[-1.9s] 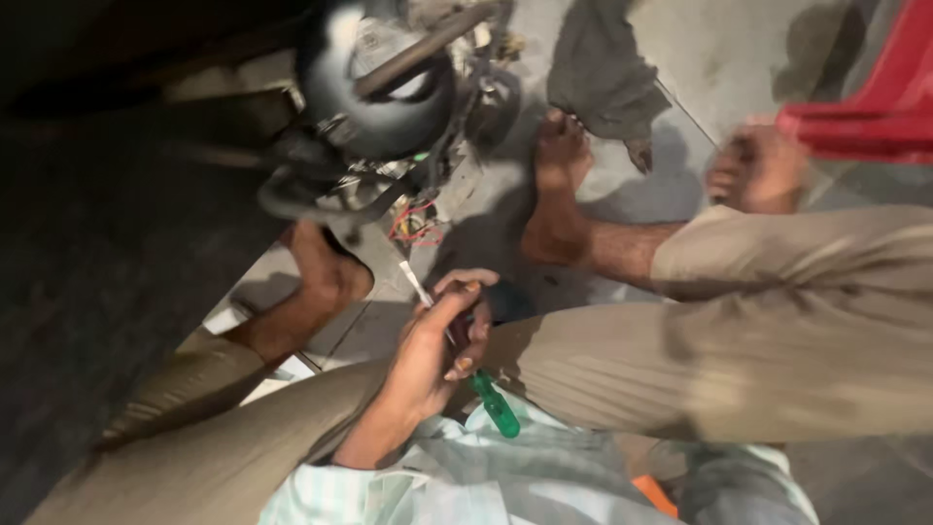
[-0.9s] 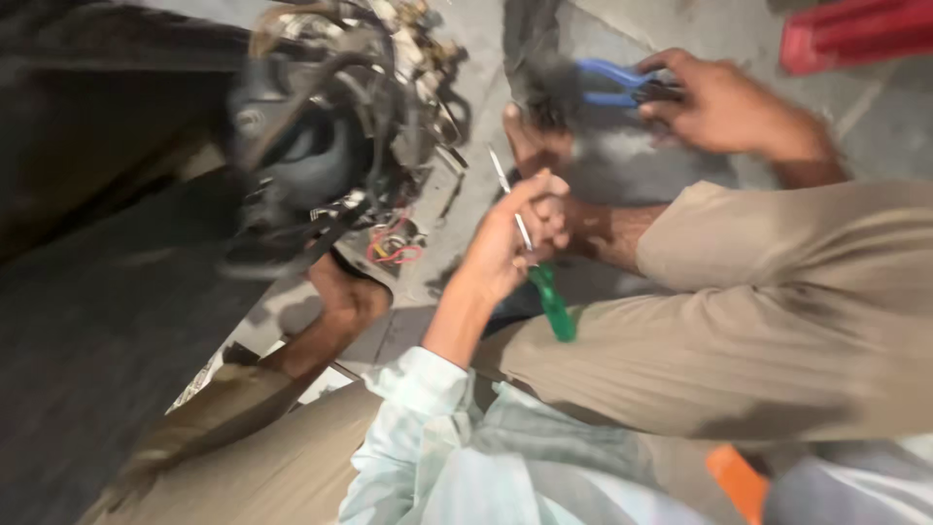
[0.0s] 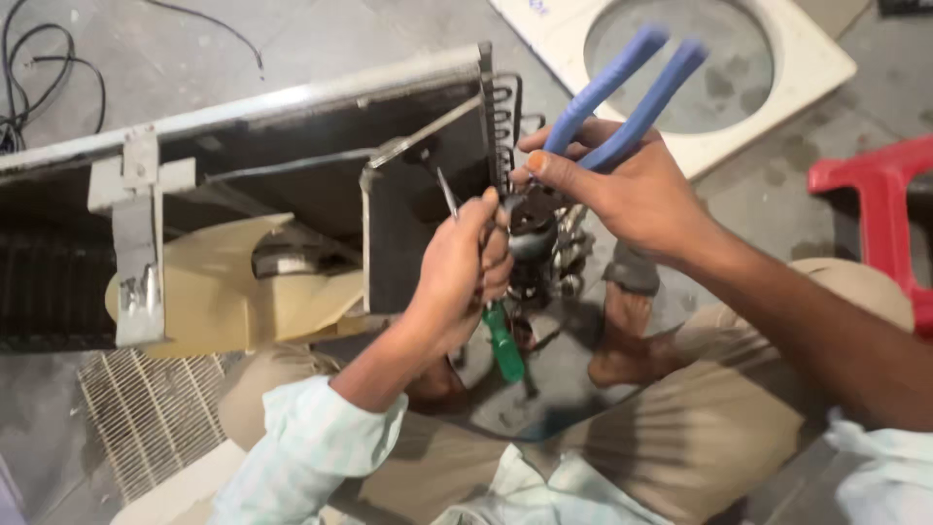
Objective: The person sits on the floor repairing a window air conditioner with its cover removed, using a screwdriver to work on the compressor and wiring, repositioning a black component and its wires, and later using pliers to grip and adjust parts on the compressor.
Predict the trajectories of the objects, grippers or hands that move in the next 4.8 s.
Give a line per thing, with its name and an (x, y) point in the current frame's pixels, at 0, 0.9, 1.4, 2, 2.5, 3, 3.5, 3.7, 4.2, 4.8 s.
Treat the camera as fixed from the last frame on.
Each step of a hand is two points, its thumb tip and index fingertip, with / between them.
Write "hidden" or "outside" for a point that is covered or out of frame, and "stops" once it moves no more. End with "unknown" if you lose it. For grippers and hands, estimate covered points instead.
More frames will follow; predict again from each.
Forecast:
green-handled screwdriver: (485, 292) (509, 361) (512, 370) (514, 368) (519, 365) (525, 367) (523, 355) (506, 316) (499, 247) (508, 236)
blue-handled pliers: (590, 131) (565, 160) (574, 160) (568, 168) (552, 163) (554, 168) (547, 171) (549, 192) (539, 172) (549, 161)
left hand: (494, 205)/(509, 235) (531, 293)/(540, 318) (535, 299)/(547, 323) (536, 300)/(548, 325) (544, 296)/(553, 323) (549, 296)/(557, 324) (546, 288)/(556, 310) (525, 251)/(531, 252) (514, 184)/(515, 170) (531, 166)/(535, 143)
right hand: (544, 171)/(533, 153) (543, 149)/(553, 134) (581, 148)/(567, 111) (581, 166)/(573, 115) (534, 189)/(542, 132) (526, 190)/(573, 125) (541, 155)/(577, 177) (557, 139)/(571, 169) (533, 165)/(516, 133) (552, 144)/(551, 115)

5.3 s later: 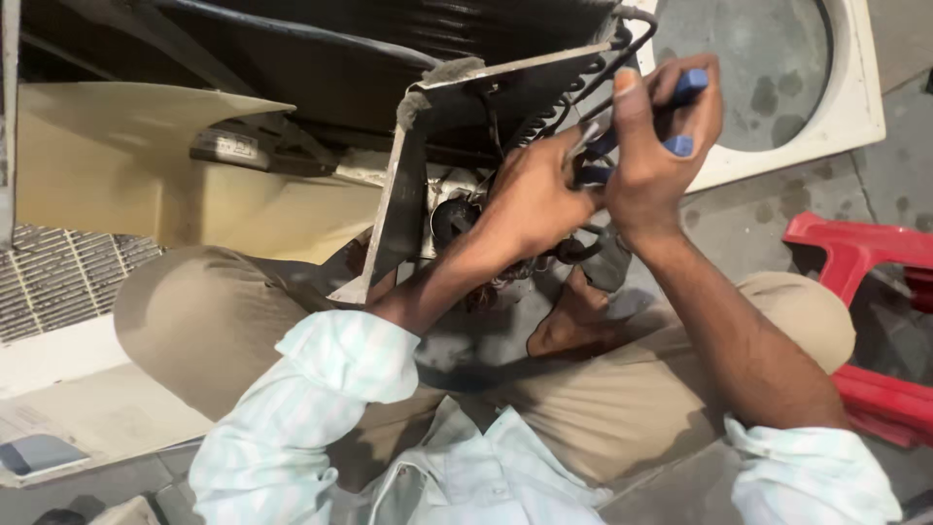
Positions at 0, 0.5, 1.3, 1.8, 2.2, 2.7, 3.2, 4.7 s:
green-handled screwdriver: (532, 197) (526, 194) (524, 193) (517, 194) (502, 195) (508, 185) (516, 185) (504, 188)
left hand: (604, 192)/(602, 137) (579, 170)/(594, 156) (583, 186)/(591, 112) (581, 183)/(602, 142) (569, 166)/(590, 136) (573, 153)/(590, 136) (574, 183)/(593, 115) (567, 166)/(573, 151)
right hand: (617, 88)/(652, 100) (609, 105)/(672, 121) (627, 110)/(634, 97) (596, 144)/(638, 101) (604, 135)/(651, 141) (632, 142)/(616, 106) (598, 104)/(629, 98) (617, 145)/(624, 144)

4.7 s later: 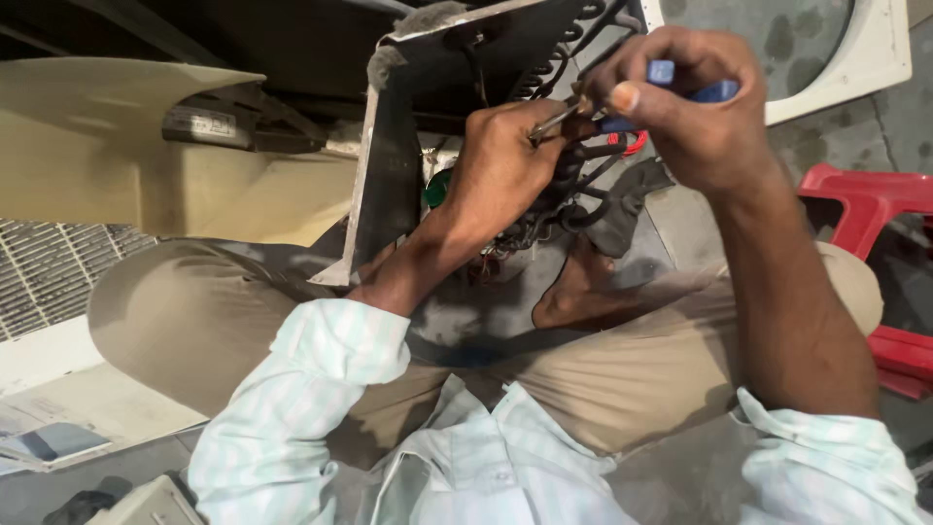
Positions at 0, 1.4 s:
left hand: (566, 127)/(572, 110) (555, 143)/(589, 67)
right hand: (618, 100)/(627, 98) (616, 82)/(646, 73)

